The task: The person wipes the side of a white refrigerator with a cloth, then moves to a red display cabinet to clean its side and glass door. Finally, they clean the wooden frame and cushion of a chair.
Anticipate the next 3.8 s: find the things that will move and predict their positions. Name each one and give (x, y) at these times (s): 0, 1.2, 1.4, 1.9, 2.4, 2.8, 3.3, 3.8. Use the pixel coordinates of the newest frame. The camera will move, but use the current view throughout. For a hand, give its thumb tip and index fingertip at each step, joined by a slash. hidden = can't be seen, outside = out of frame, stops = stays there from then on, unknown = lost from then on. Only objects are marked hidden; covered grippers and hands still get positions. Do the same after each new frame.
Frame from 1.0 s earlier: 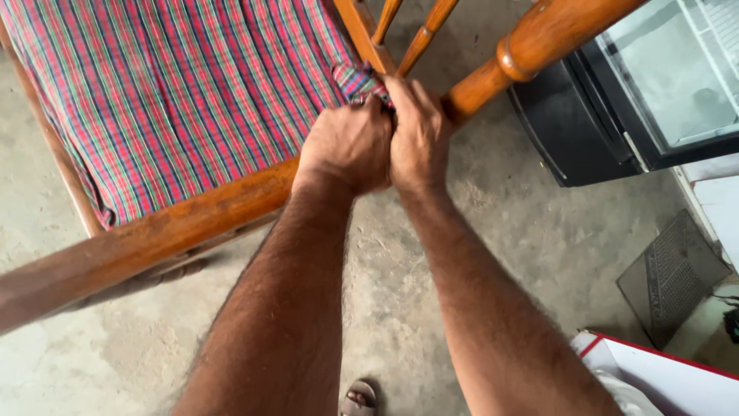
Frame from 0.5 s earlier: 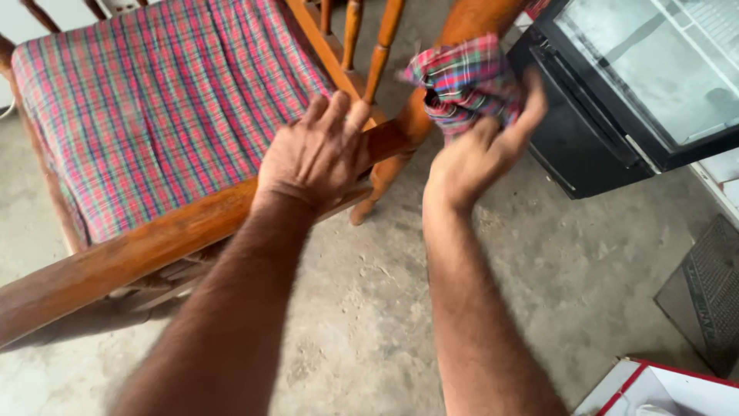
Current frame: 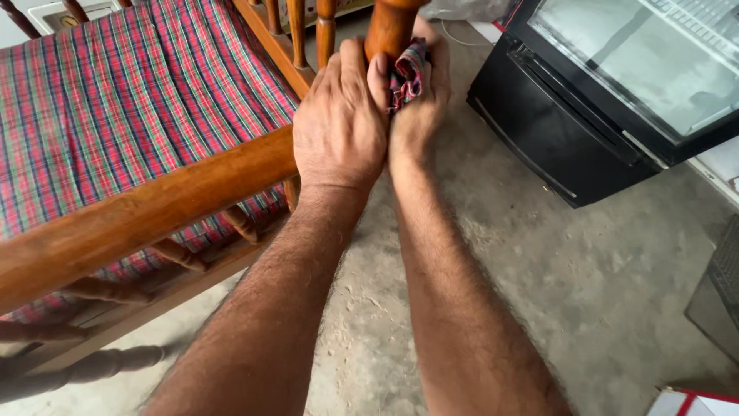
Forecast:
plaid cleaning cloth: (409, 75) (379, 159) (375, 170) (376, 175) (349, 214) (365, 199) (360, 200) (360, 205)
left hand: (377, 61)/(361, 69) (397, 65)/(380, 59) (381, 115)/(396, 73) (353, 187)/(377, 151) (359, 200)/(360, 169) (358, 202)/(363, 170) (347, 201)/(362, 177) (344, 200)/(354, 183)
right hand: (420, 57)/(416, 34) (340, 148)/(391, 120) (349, 182)/(381, 154) (375, 194)/(371, 165) (361, 200)/(358, 182) (359, 196)/(380, 184) (367, 199)/(356, 188) (363, 201)/(352, 193)

